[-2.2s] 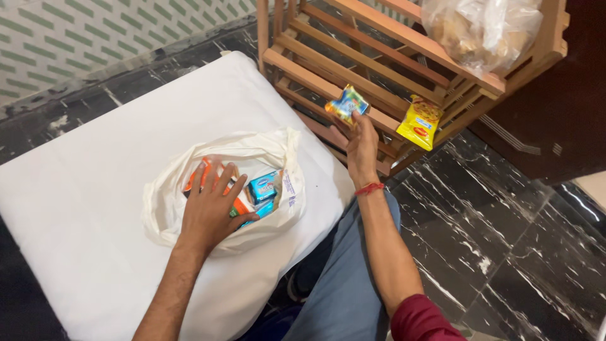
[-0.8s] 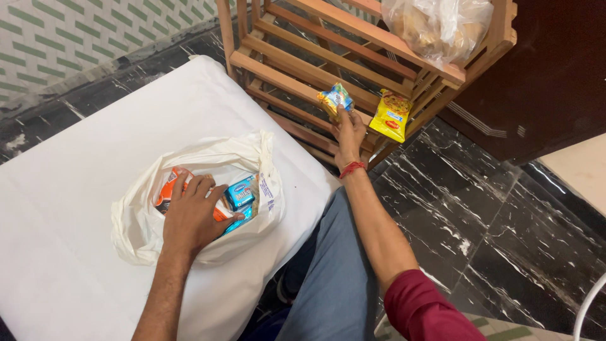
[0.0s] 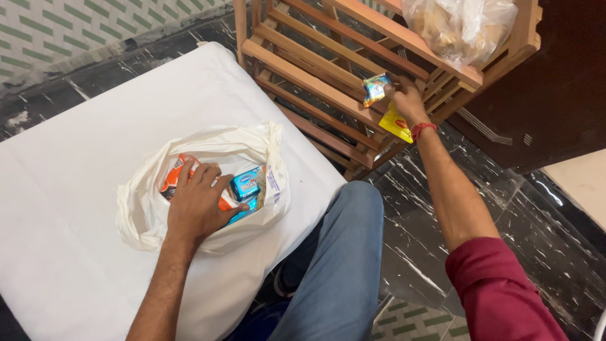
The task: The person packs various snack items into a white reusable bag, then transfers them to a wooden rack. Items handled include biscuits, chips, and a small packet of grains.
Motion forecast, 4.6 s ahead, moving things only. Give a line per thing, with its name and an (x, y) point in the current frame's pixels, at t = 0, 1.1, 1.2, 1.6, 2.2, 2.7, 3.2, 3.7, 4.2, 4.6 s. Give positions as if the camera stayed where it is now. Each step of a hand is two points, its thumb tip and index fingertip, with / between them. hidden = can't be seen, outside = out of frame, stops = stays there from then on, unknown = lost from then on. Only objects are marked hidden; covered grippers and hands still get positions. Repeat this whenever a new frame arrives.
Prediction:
small blue and gold snack packet: (377, 89) (228, 166) (227, 168) (233, 164) stops
orange snack packet: (191, 183) (183, 192) (179, 194) (169, 202) (170, 205) (162, 211) (179, 186) (180, 179) (189, 169) (189, 169)
clear pack of brown biscuits: hidden (216, 201) (216, 201) (208, 202) (214, 207) (208, 202) (297, 73) (288, 41) (276, 40) (268, 35)
left hand: (245, 209)/(229, 176) (193, 209)/(185, 187) (188, 210)/(180, 189) (165, 221)/(166, 199) (165, 221)/(166, 200) (150, 213)/(149, 198) (191, 204)/(192, 184) (216, 203)/(207, 178) (221, 189)/(208, 166) (244, 49)/(237, 36)
right hand: (386, 86)/(388, 77) (235, 187)/(244, 166) (234, 196)/(246, 184) (216, 219)/(205, 189) (223, 223)/(216, 190) (215, 225)/(211, 184) (315, 71)/(301, 67) (293, 41)/(289, 40) (286, 37)/(291, 44) (278, 36)/(285, 40)

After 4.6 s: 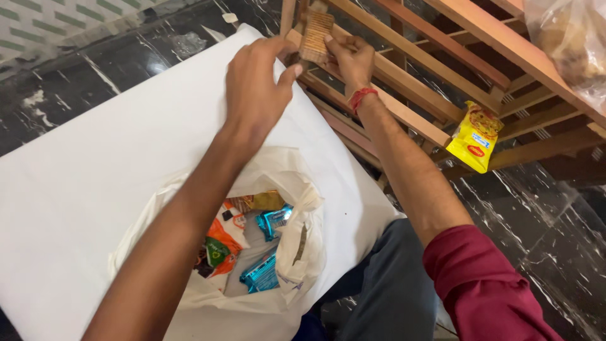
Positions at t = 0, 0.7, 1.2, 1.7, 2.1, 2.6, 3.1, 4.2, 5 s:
white plastic bag: (232, 242) (232, 242) (232, 242) (232, 242) (232, 242) (232, 242) (221, 255) (219, 245) (219, 245)
orange snack packet: (220, 242) (220, 242) (220, 242) (220, 242) (194, 232) (209, 241) (204, 243) (205, 229) (205, 229)
clear pack of brown biscuits: (316, 34) (313, 26) (309, 31) (305, 26) stops
clear pack of brown biscuits: (239, 204) (239, 204) (239, 204) (235, 204) (233, 204) (229, 204) (243, 209) (343, 65) (338, 45)
left hand: (297, 68)/(289, 50) (323, 66)/(320, 33) (317, 67)/(319, 37) (240, 198)/(244, 195) (236, 246)/(222, 213) (232, 252)/(217, 229) (226, 254)/(211, 231) (340, 78)/(330, 54) (320, 76)/(316, 54)
right hand: (329, 37)/(336, 40) (324, 37)/(331, 24) (333, 39)/(337, 27) (275, 209)/(263, 208) (237, 227)/(228, 213) (240, 237)/(229, 195) (245, 242)/(238, 197) (349, 90)/(360, 77) (343, 63)/(350, 55)

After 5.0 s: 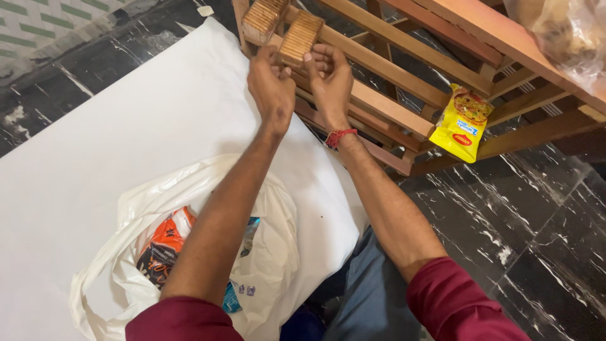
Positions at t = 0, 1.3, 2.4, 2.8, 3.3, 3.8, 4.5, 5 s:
white plastic bag: (185, 251) (185, 251) (185, 251) (185, 251) (208, 251) (209, 254) (216, 245) (222, 250)
orange snack packet: (166, 248) (166, 248) (177, 257) (172, 255) (185, 261) (183, 262) (202, 249) (205, 260)
clear pack of brown biscuits: (300, 38) (289, 26) (275, 37) stops
blue biscuit packet: (230, 298) (230, 298) (230, 298) (230, 298) (230, 298) (230, 298) (230, 298) (242, 287)
left hand: (285, 72)/(276, 50) (294, 80)/(280, 47) (205, 284)/(172, 249) (195, 274)/(162, 252) (206, 267)/(169, 243) (217, 268)/(182, 238) (222, 269)/(197, 224) (238, 292)/(217, 262)
right hand: (306, 56)/(314, 47) (295, 72)/(299, 37) (196, 266)/(193, 251) (232, 280)/(256, 254) (265, 269)/(276, 240) (228, 245)/(229, 201) (251, 257)/(241, 220) (274, 275)/(263, 234)

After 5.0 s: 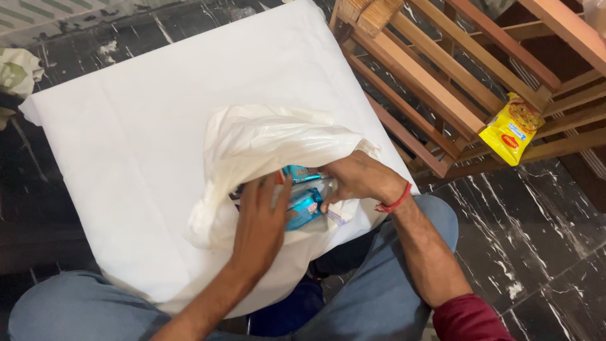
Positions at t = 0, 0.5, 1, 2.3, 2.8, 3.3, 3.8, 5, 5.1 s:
white plastic bag: (279, 185) (283, 179) (278, 181) (265, 175) stops
blue biscuit packet: (303, 207) (294, 201) (284, 210) (393, 37) (402, 19) (400, 15) (398, 13) (404, 13) (402, 19)
clear packet of grains: hidden (339, 205) (334, 202) (343, 184) stops
left hand: (295, 215)/(288, 180) (286, 225)/(279, 190) (275, 213)/(270, 200) (384, 64)/(382, 30) (393, 48)/(374, 20) (387, 42)/(374, 34) (384, 37)/(375, 34) (376, 25)/(370, 32) (379, 26)/(372, 35)
right hand: (325, 212)/(321, 176) (344, 232)/(316, 194) (336, 221)/(342, 217) (408, 39)/(407, 37) (404, 32)/(420, 20) (403, 35)/(410, 27) (396, 36)/(406, 18) (413, 24)/(415, 22) (405, 26)/(405, 26)

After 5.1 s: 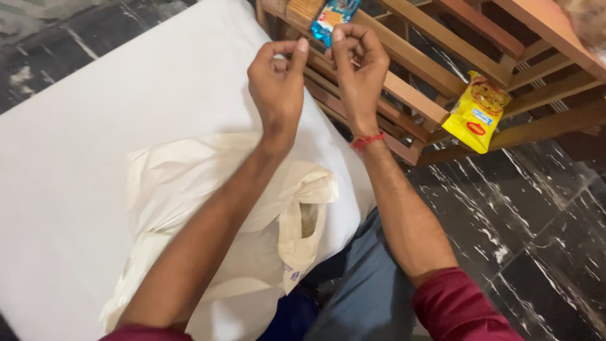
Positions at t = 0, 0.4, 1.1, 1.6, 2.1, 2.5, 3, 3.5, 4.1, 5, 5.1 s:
blue biscuit packet: hidden hidden (255, 206) (273, 174) (327, 59) (352, 45) (348, 43) (348, 35) (348, 32) (345, 38) (345, 38)
left hand: (304, 41)/(299, 50) (292, 242)/(287, 242) (254, 236)/(225, 201) (296, 230)/(251, 193) (323, 83)/(305, 65) (340, 69)/(324, 63) (341, 63)/(327, 61) (341, 60)/(326, 57) (341, 60)/(324, 55) (333, 64)/(321, 55) (334, 71)/(322, 59)
right hand: (334, 34)/(334, 33) (277, 221)/(278, 220) (271, 223)/(247, 198) (282, 191)/(263, 149) (350, 58)/(343, 50) (366, 47)/(372, 46) (359, 47)/(367, 42) (358, 48)/(362, 37) (356, 49)/(361, 37) (366, 46)/(372, 35) (370, 45)/(375, 35)

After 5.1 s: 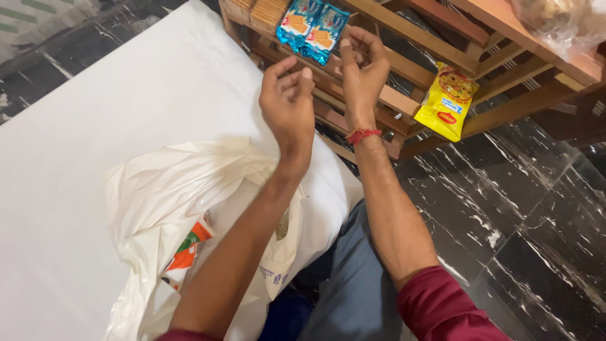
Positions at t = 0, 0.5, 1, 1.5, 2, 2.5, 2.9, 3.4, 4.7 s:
white plastic bag: (201, 235) (201, 235) (207, 236) (218, 239) (212, 241) (206, 251) (205, 260) stops
clear packet of grains: (283, 224) (283, 224) (283, 224) (283, 242) (284, 243) (250, 254) (238, 233) (197, 233) (254, 152)
left hand: (308, 72)/(296, 60) (267, 236)/(257, 222) (307, 269)/(300, 246) (316, 284)/(319, 269) (310, 292)/(322, 277) (304, 303)/(311, 293) (263, 248)/(203, 208) (207, 218)/(192, 210) (254, 164)/(261, 151)
right hand: (344, 42)/(350, 32) (253, 166)/(246, 167) (262, 223)/(260, 210) (282, 249)/(278, 209) (294, 247)/(271, 231) (255, 243)/(241, 232) (251, 210)/(232, 203) (229, 248)/(196, 211) (271, 122)/(251, 130)

